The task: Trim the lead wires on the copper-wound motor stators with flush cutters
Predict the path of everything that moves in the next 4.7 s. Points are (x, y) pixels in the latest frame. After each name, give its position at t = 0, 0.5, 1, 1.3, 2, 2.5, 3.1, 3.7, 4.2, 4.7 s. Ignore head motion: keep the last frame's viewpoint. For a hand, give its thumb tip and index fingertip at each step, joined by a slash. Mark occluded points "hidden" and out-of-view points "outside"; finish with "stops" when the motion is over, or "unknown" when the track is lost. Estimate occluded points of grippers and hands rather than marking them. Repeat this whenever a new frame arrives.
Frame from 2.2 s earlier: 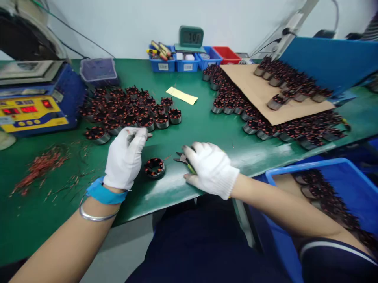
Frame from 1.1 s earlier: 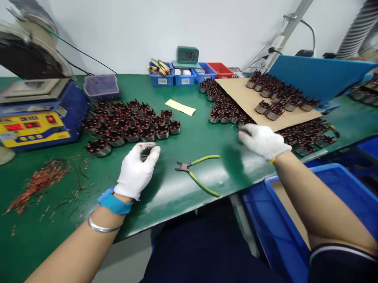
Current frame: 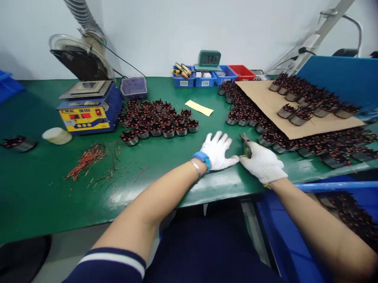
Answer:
copper-wound motor stator: (129, 138) (129, 138) (129, 140) (182, 172) (202, 179) (195, 176) stops
left hand: (238, 158)/(233, 139) (167, 174)/(153, 154) (140, 142)/(132, 141) (182, 181)/(180, 175) (207, 190)/(204, 153) (189, 184)/(204, 150) (203, 183)/(197, 148) (205, 185)/(191, 140) (204, 187)/(196, 142) (203, 187)/(199, 146)
right hand: (242, 155)/(246, 145) (241, 154)/(244, 146) (242, 156)/(245, 148) (222, 170)/(219, 148) (220, 176)/(225, 179) (222, 167)/(233, 177) (222, 159)/(227, 163) (200, 168)/(200, 166) (208, 165)/(213, 170) (206, 183)/(201, 169)

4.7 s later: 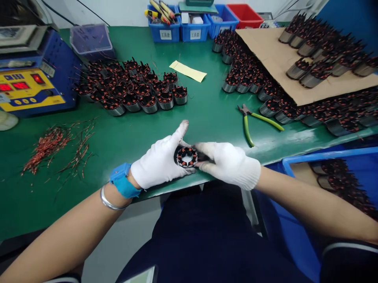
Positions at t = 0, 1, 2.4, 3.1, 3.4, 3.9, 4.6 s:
copper-wound motor stator: (187, 156) (191, 160) (190, 160) (185, 159) (187, 147) (189, 155) (185, 160)
left hand: (193, 169)/(186, 120) (196, 165)/(196, 157) (191, 163)/(195, 159) (168, 126)/(180, 126) (191, 159)/(192, 140) unknown
right hand: (197, 164)/(191, 147) (210, 153)/(212, 154) (196, 165)/(202, 161) (197, 159)/(199, 161) (198, 154)/(200, 156) (204, 155)/(206, 159) (197, 157)/(200, 161)

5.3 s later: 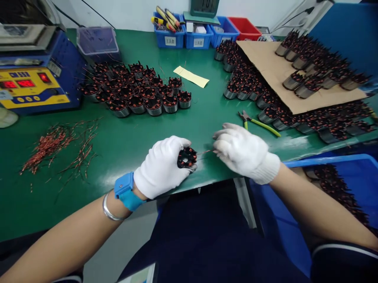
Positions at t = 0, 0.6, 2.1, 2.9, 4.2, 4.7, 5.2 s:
green-handled flush cutters: (248, 120) (244, 126) (196, 155) (196, 152) (196, 151) (223, 133) (226, 128)
copper-wound motor stator: (187, 157) (173, 148) (171, 147) (299, 91) stops
left hand: (190, 163)/(187, 146) (176, 149)/(175, 148) (181, 145)/(180, 148) (161, 126)/(163, 129) (187, 129)/(173, 129) (213, 158)/(204, 124) (151, 139)/(125, 127)
right hand: (219, 150)/(217, 148) (244, 149)/(255, 123) (202, 173)/(188, 157) (203, 167)/(194, 150) (215, 155)/(215, 127) (226, 157)/(221, 137) (225, 144)/(226, 130)

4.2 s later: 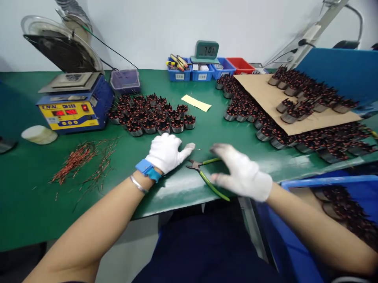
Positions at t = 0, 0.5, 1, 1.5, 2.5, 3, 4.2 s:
green-handled flush cutters: (200, 167) (224, 151) (227, 146) (227, 145) (227, 140) stops
copper-wound motor stator: (135, 129) (135, 129) (135, 129) (137, 137) (200, 168) (197, 167) (196, 166)
left hand: (192, 147)/(179, 146) (215, 175)/(207, 143) (160, 155)/(140, 144) (147, 140)/(140, 137) (205, 179)/(200, 143) (199, 176)/(199, 142) (202, 176)/(201, 151)
right hand: (216, 171)/(216, 146) (227, 173)/(223, 155) (227, 161)/(228, 148) (226, 159)/(227, 147) (218, 167)/(215, 166) (213, 169)/(214, 168) (230, 168)/(238, 177)

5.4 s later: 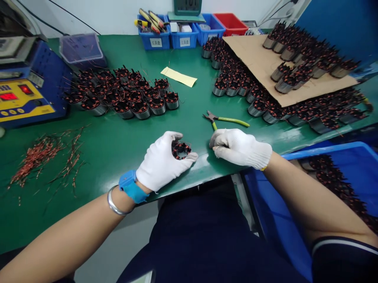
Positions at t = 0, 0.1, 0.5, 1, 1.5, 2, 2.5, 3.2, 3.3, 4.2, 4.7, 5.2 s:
copper-wound motor stator: (181, 150) (181, 152) (182, 151) (180, 152) (182, 155) (183, 155) (183, 155) (185, 157) stops
left hand: (196, 156)/(180, 136) (196, 157)/(182, 135) (194, 158)/(174, 120) (189, 161)/(171, 118) (191, 165)/(176, 122) (190, 167)/(182, 127) (192, 168)/(182, 128) (197, 168)/(193, 146) (197, 168)/(193, 148) (195, 159)/(193, 154) (190, 162)/(192, 158) (191, 161)/(192, 150)
right hand: (216, 150)/(219, 155) (217, 146)/(221, 151) (196, 143)/(194, 145) (192, 138)/(197, 143) (198, 146)/(204, 151) (193, 163)/(190, 148) (195, 157)/(201, 165) (200, 161)/(205, 165) (202, 159)/(206, 163) (200, 153)/(200, 150) (202, 162)/(205, 163) (190, 161)/(197, 165)

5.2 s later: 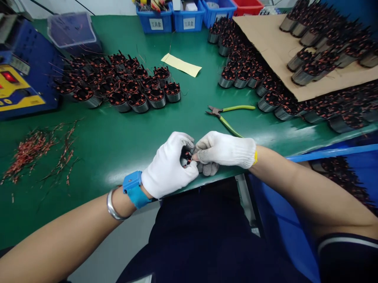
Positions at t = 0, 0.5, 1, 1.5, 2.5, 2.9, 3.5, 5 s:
copper-wound motor stator: (187, 157) (185, 153) (186, 153) (186, 155) (186, 147) (186, 167) (184, 161) (166, 152)
left hand: (193, 161)/(194, 150) (165, 128)/(167, 133) (180, 159)/(177, 127) (170, 155)/(185, 145) (186, 157)/(186, 133) (175, 174)/(165, 169) unknown
right hand: (191, 161)/(199, 166) (199, 154)/(200, 158) (201, 155)/(201, 160) (201, 154)/(201, 160) (200, 155)/(202, 161) (201, 164)/(207, 170) (200, 164)/(205, 169) (225, 129)/(235, 125)

